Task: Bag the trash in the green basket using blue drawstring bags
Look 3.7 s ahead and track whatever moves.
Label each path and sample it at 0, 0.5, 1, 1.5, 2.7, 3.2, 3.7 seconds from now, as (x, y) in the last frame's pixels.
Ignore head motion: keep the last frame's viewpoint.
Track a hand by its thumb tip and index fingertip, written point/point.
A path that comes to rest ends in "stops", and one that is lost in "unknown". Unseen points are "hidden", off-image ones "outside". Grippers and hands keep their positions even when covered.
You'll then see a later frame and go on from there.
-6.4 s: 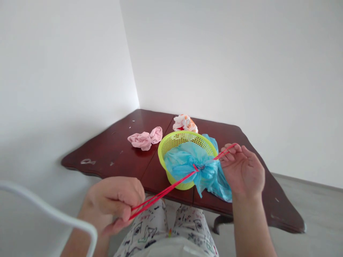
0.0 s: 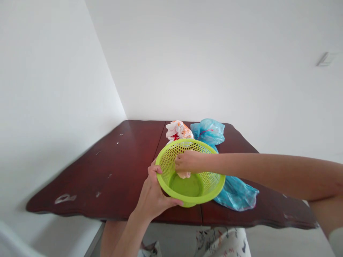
pink cloth: (184, 172) (186, 182) (189, 180) (192, 177) hidden hidden (139, 159)
left hand: (184, 201)/(161, 173) (189, 198)/(164, 174) (190, 197)/(165, 175) (185, 188)/(168, 172) unknown
right hand: (184, 171)/(182, 174) (174, 193)/(174, 184) unknown

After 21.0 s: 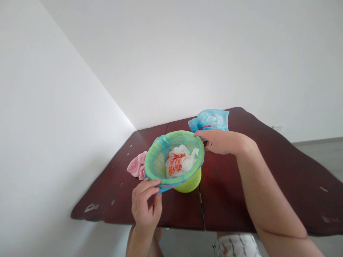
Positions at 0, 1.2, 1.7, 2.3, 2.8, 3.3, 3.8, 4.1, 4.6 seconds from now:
blue drawstring bag: (174, 158) (171, 161) (174, 161) (173, 159) (175, 159) (175, 155) (176, 154) (168, 147) (155, 145)
left hand: (157, 189)/(159, 191) (167, 168)/(166, 173) (160, 171)/(156, 172) (134, 181)/(136, 186) (121, 170)/(130, 170) (129, 137)/(127, 137) (148, 123)/(145, 123) (125, 123)/(122, 122) (89, 120)/(117, 123)

